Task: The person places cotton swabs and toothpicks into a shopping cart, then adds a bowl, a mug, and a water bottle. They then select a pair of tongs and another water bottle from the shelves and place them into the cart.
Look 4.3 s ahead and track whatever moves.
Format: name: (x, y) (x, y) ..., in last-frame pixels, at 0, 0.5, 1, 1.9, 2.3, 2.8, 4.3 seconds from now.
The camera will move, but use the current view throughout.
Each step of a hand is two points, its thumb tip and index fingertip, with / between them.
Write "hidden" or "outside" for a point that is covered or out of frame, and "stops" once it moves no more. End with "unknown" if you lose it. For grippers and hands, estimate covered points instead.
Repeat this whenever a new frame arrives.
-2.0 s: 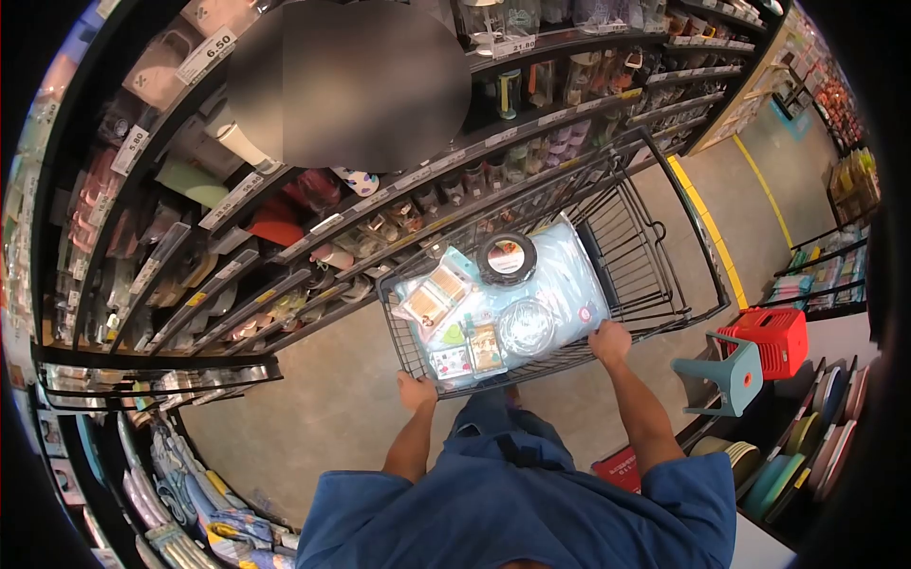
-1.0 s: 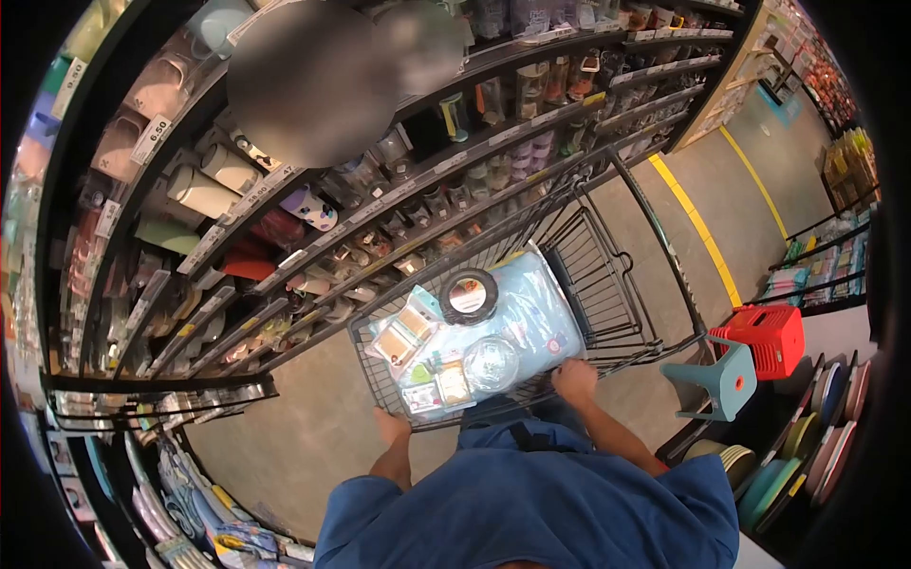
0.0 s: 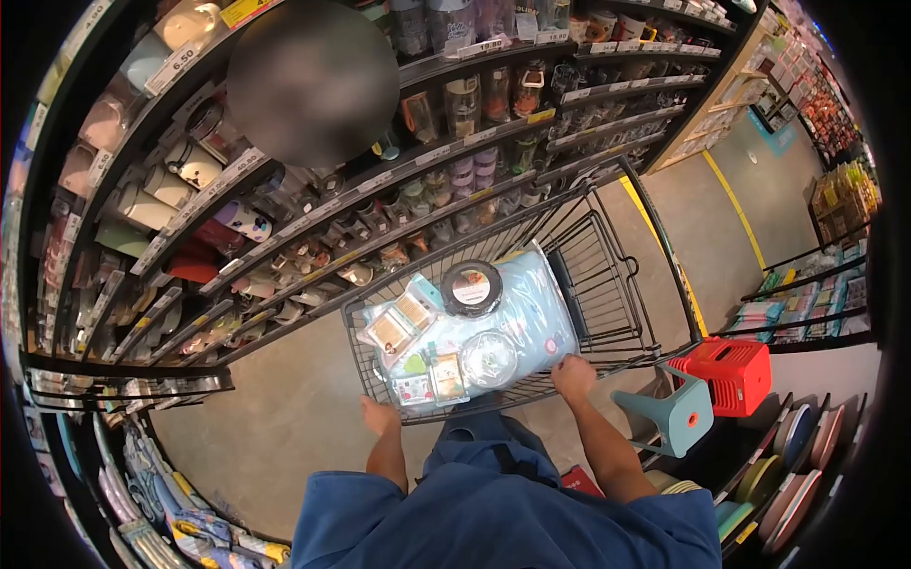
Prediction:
black wire shopping cart: (505, 310) (528, 277) (538, 259) (555, 238) stops
left hand: (384, 405)/(367, 400) (408, 370)/(397, 367) (435, 349)/(422, 347) (466, 335)/(454, 335) (464, 336)/(449, 334) (466, 336)/(453, 334) (439, 233)/(410, 226)
right hand: (561, 365)/(568, 366) (584, 319)/(592, 322) (606, 292)/(612, 295) (625, 273)/(631, 274) (624, 270)/(629, 271) (624, 271)/(631, 273) (556, 171)/(543, 164)

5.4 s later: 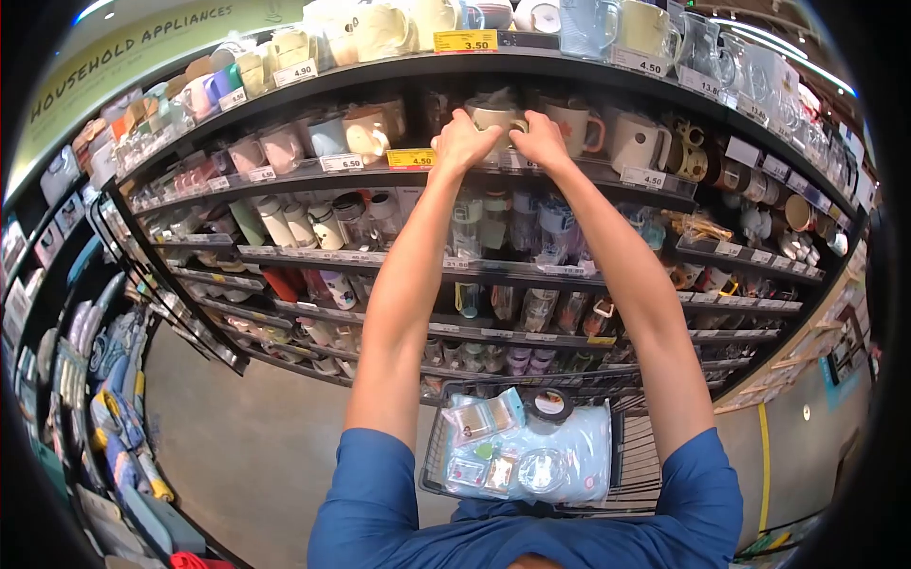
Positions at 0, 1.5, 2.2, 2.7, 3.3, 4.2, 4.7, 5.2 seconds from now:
pale green mug with leaf print: (494, 121) (583, 425) stops
left hand: (491, 132)/(457, 122) (579, 439)/(576, 413) (531, 478)/(526, 451) (531, 465)/(527, 441) (476, 297)/(463, 276) (421, 233)/(405, 220) (426, 236)/(407, 216) (470, 252)/(447, 229)
right hand: (514, 131)/(522, 119) (597, 436)/(603, 421) (570, 477)/(569, 467) (562, 473)/(560, 468) (556, 296)/(545, 276) (447, 251)/(450, 246) (456, 259)/(462, 244) (482, 249)/(493, 232)

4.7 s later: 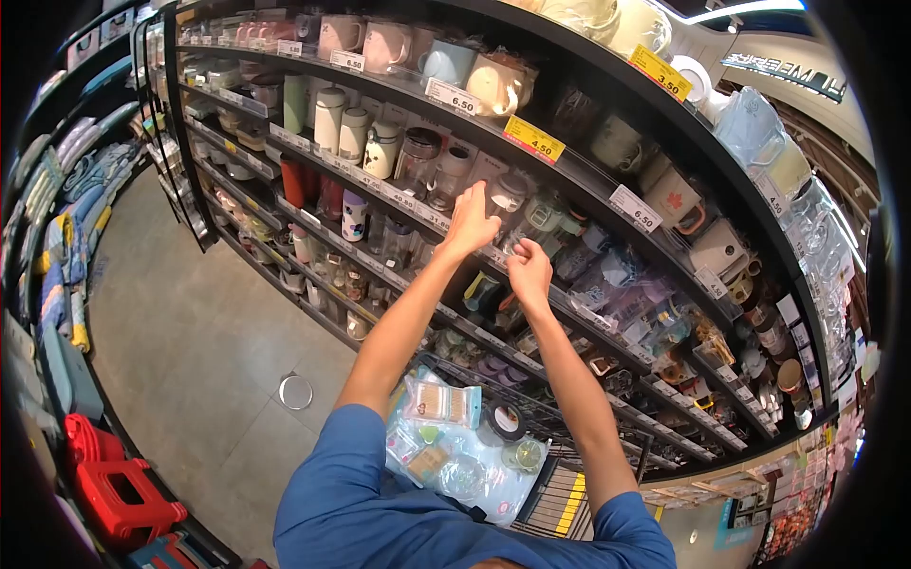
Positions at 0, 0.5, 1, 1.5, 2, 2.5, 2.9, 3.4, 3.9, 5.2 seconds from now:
clear water bottle with green lid: (538, 220) (538, 220) (539, 229) (530, 291) (520, 496) (517, 478) stops
left hand: (492, 217)/(482, 186) (527, 257)/(514, 222) (530, 263)/(518, 219) (541, 326)/(547, 298) (513, 509)/(525, 480) (512, 490)/(516, 478) (501, 491)/(502, 488) (491, 509)/(493, 502) (452, 471)/(457, 460) (420, 473)/(416, 471)
right hand: (509, 256)/(520, 244) (533, 258)/(548, 245) (531, 264)/(548, 245) (553, 323)/(574, 286) (515, 511)/(539, 494) (518, 487)/(533, 471) (515, 508)/(522, 498) (503, 510)/(505, 502) (497, 511)/(497, 505) (485, 517)/(486, 510)

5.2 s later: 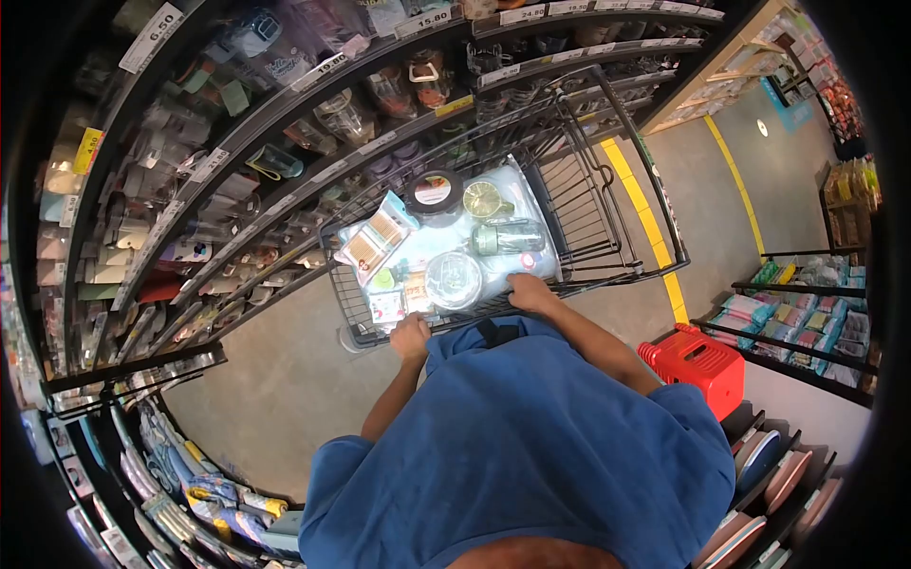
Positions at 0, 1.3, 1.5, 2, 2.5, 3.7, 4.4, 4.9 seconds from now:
blue water bottle with yellow strap: (275, 162) (275, 162) (275, 162) (275, 162) (275, 162) (270, 204) (511, 259) (508, 262)
left hand: (421, 322)/(420, 321) (513, 264)/(497, 242) (512, 260)/(496, 237) (508, 311)/(504, 297) (434, 263)/(423, 247) (279, 218)/(263, 209) (481, 266)/(491, 267) (486, 284)/(494, 281)
right hand: (516, 297)/(514, 286) (527, 261)/(521, 249) (522, 259)/(515, 240) (528, 286)/(520, 274) (491, 241)/(479, 230) (286, 227)/(257, 203) (507, 281)/(505, 246) (529, 275)/(526, 246)

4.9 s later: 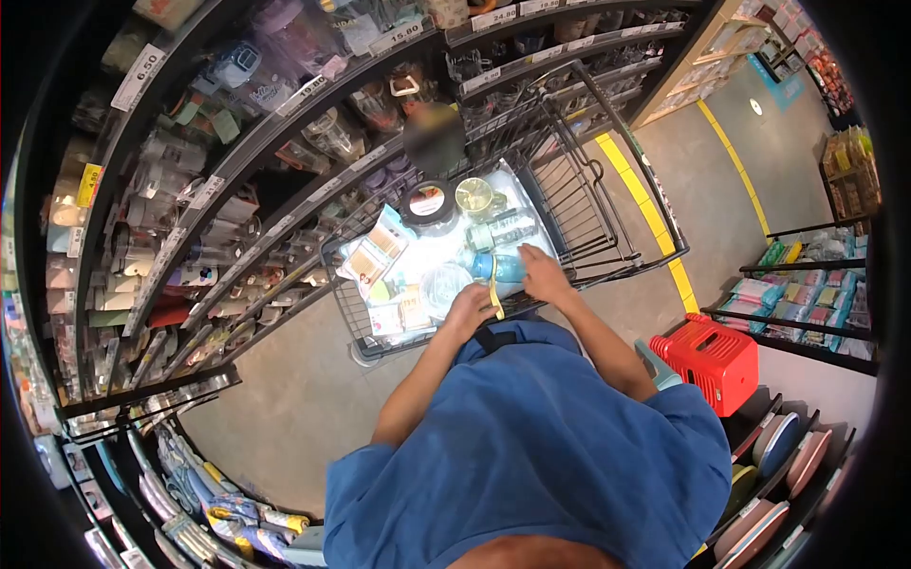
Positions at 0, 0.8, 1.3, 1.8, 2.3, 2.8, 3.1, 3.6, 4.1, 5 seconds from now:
wooden tongs in plastic wrap: hidden hidden hidden hidden hidden outside outside (518, 158) (478, 260) (458, 274)
left hand: (484, 288)/(492, 285) (498, 310)/(500, 303) (429, 314)/(424, 304) (401, 313)/(397, 304) (410, 152)/(406, 136) outside outside (491, 179)/(488, 175) (460, 268)/(456, 264) (494, 91)/(488, 78)
right hand: (528, 277)/(523, 248) (550, 277)/(553, 270) (550, 278)/(554, 269) (552, 276)/(560, 274) (541, 184)/(539, 182) outside outside (555, 155)/(540, 134) (496, 257)/(491, 252) outside

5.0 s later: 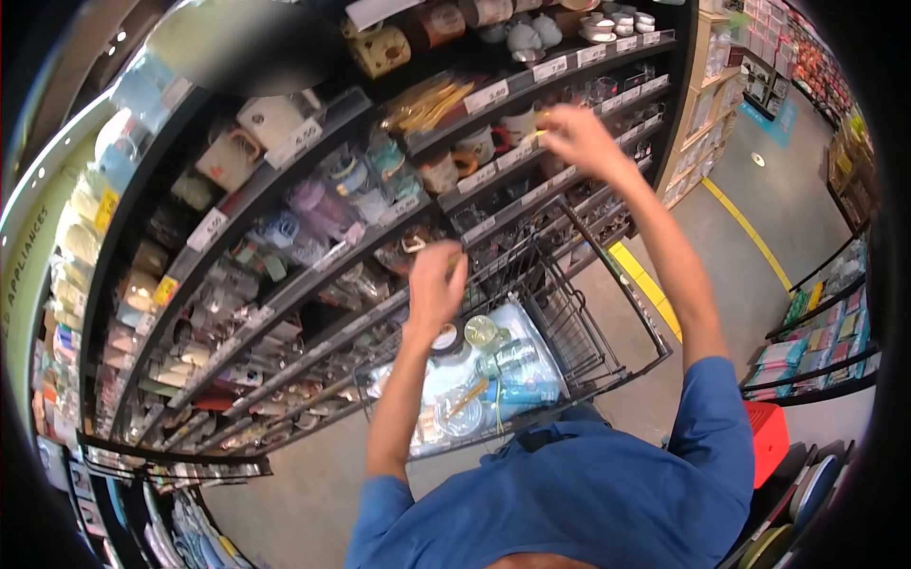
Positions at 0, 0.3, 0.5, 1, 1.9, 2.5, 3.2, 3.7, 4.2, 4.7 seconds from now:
small steel tea strainer: (528, 55) (528, 55) (526, 57) (519, 46) (463, 422) (473, 415) stops
left hand: (463, 263)/(458, 253) (504, 75)/(492, 66) (510, 67)/(498, 54) (507, 56)/(510, 52) (458, 437)/(457, 432) (445, 452)/(431, 450) (430, 433)/(427, 434) (433, 434)/(429, 437) (443, 439)/(435, 440) (443, 436)/(440, 439)
right hand: (548, 140)/(542, 123) (546, 45)/(541, 34) (552, 54)/(544, 44) (543, 56)/(538, 52) (481, 426)/(480, 426) (525, 405)/(528, 401) (567, 376)/(576, 378) (568, 381)/(575, 382) (571, 378)/(575, 377) (578, 379)/(580, 377)

